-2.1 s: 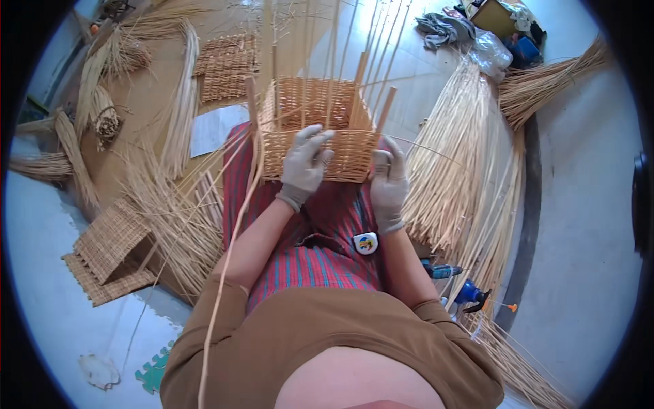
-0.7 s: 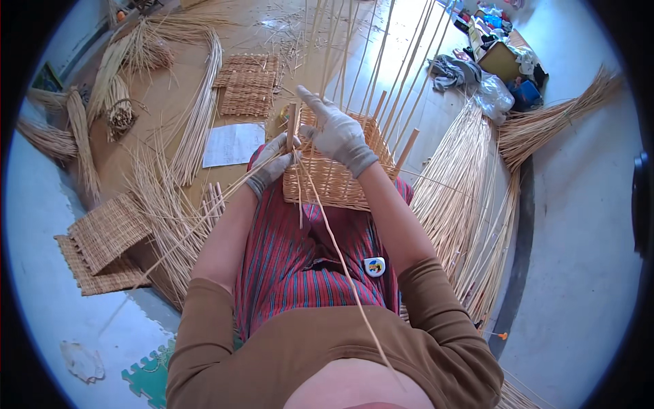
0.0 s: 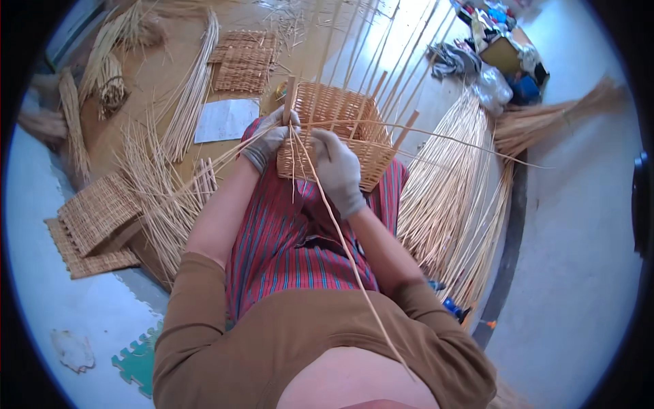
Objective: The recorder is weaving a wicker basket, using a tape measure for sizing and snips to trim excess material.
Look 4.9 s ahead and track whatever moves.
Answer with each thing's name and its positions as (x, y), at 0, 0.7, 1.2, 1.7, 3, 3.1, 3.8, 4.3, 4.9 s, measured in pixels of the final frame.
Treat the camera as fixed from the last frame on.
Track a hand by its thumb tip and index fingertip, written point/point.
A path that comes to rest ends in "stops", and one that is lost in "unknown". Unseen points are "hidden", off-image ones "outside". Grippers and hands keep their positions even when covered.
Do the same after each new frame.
left hand: (298, 129)/(295, 121) (332, 126)/(328, 117) (365, 156)/(379, 135) (273, 155)/(271, 134) (286, 149)/(301, 120) (287, 148)/(303, 121) (356, 128)/(350, 136) (330, 143)/(325, 130) (280, 130)/(284, 112)
right hand: (317, 144)/(316, 134) (358, 97)/(365, 72) (409, 116)/(424, 98) (331, 156)/(331, 147) (345, 77)/(362, 57) (355, 90)/(369, 72) (386, 105)/(390, 93) (388, 137)/(393, 137) (292, 176)/(284, 164)

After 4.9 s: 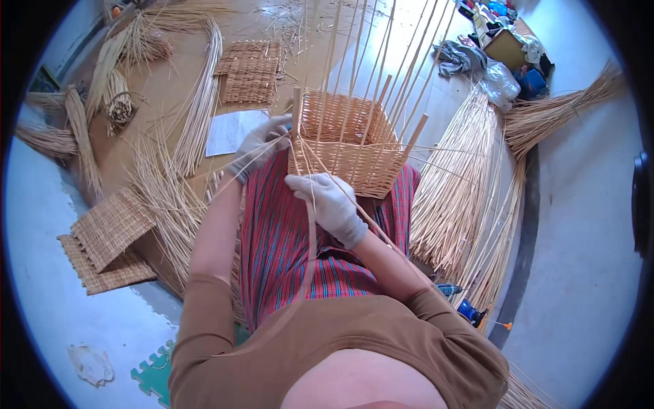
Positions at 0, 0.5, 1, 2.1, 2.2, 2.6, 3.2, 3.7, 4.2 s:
left hand: (291, 143)/(293, 125) (295, 138)/(289, 130) (326, 161)/(343, 138) (309, 148)/(300, 131) (311, 151)/(301, 133) (308, 146)/(296, 132) (323, 169)/(326, 136) (356, 163)/(370, 144) (288, 145)/(283, 140)
right hand: (305, 190)/(297, 179) (360, 118)/(371, 104) (401, 137)/(411, 126) (322, 171)/(321, 163) (328, 181)/(325, 176) (365, 142)/(367, 141) (384, 117)/(392, 103) (416, 162)/(415, 153) (283, 184)/(280, 171)

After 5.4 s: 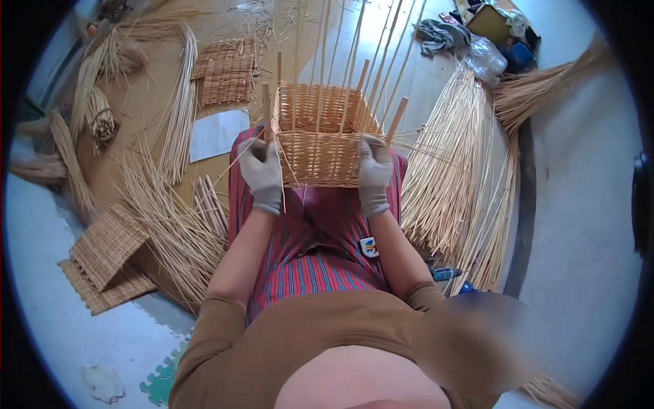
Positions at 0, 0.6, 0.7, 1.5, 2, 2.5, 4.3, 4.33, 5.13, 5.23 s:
left hand: (280, 142)/(268, 139) (304, 155)/(307, 142) (282, 154)/(275, 142) (289, 145)/(272, 130) (265, 123)/(263, 122) (289, 141)/(280, 126) (307, 174)/(308, 150) (304, 166)/(301, 137) (269, 143)/(256, 126) (260, 132)/(257, 119)
right hand: (357, 140)/(358, 134) (343, 178)/(337, 159) (309, 185)/(304, 164) (294, 240)/(282, 229) (259, 97)/(251, 87) (294, 60)/(289, 57) (358, 130)/(349, 128) (358, 129)/(348, 127) (288, 165)/(277, 147) (247, 171)/(235, 156)

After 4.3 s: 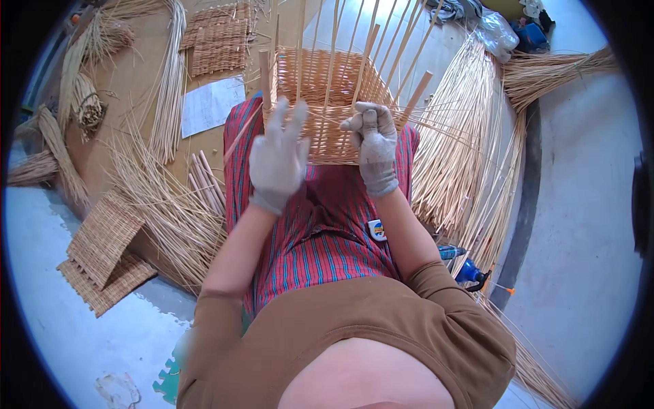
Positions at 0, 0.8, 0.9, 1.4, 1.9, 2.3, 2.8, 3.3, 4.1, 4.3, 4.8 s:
wicker basket: (329, 108) (334, 105) (335, 106) (331, 107) (330, 107) (321, 103) (356, 126) (330, 120) (346, 119) (336, 119) (328, 118)
left hand: (308, 145)/(305, 113) (268, 118)/(252, 100) (257, 107)/(253, 91) (281, 115)/(273, 86) (266, 106)/(253, 98) (390, 123)/(378, 96) (304, 153)/(309, 129) (264, 126)/(242, 102) (303, 139)/(303, 101) (303, 138)/(304, 103) (329, 132)/(327, 114)
right hand: (371, 104)/(360, 101) (292, 148)/(278, 130) (244, 158)/(228, 143) (332, 124)/(325, 119) (392, 133)/(391, 112) (394, 145)/(390, 138) (422, 138)/(407, 129) (378, 146)/(391, 131) (323, 72)/(329, 49) (364, 81)/(383, 58) (380, 96)/(384, 83)

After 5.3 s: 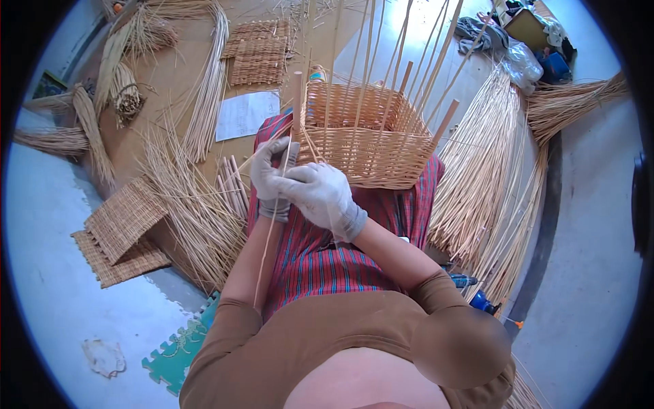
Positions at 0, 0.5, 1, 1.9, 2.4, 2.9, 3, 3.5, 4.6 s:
left hand: (292, 147)/(286, 140) (304, 127)/(301, 117) (358, 155)/(364, 120) (294, 131)/(285, 116) (285, 116)/(283, 110) (315, 135)/(305, 117) (314, 137)/(305, 120) (342, 155)/(341, 114) (308, 133)/(293, 100)
right hand: (292, 193)/(280, 181) (328, 83)/(327, 58) (399, 102)/(395, 88) (266, 166)/(248, 151) (280, 87)/(275, 77) (325, 67)/(316, 58) (351, 129)/(334, 123) (367, 90)/(358, 83) (338, 167)/(326, 161)

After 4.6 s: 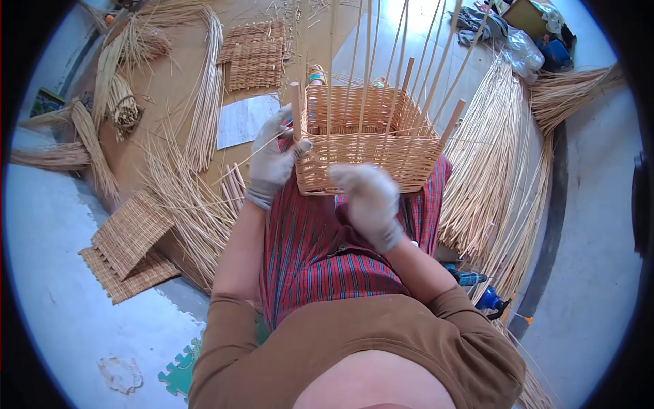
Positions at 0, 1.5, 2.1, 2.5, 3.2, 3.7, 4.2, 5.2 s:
wicker basket: (366, 140) (344, 141) (353, 134) (356, 135) (359, 129) (359, 129) (361, 139) (360, 136)
red-handled snips: hidden hidden hidden (453, 208) (366, 163) (340, 141) (373, 115) (383, 118)
left hand: (310, 143)/(291, 109) (278, 133)/(275, 124) (292, 137)/(284, 119) (292, 140)/(277, 122) (362, 182)/(362, 167) (380, 174)/(379, 159) (399, 184)/(397, 147) (417, 146)/(411, 131)
right hand: (342, 179)/(330, 173) (447, 236)/(446, 237) (410, 250)/(412, 248) (463, 207)/(456, 203) (378, 186)/(385, 147) (360, 162)/(355, 133) (401, 110)/(381, 102) (405, 98)/(393, 100)

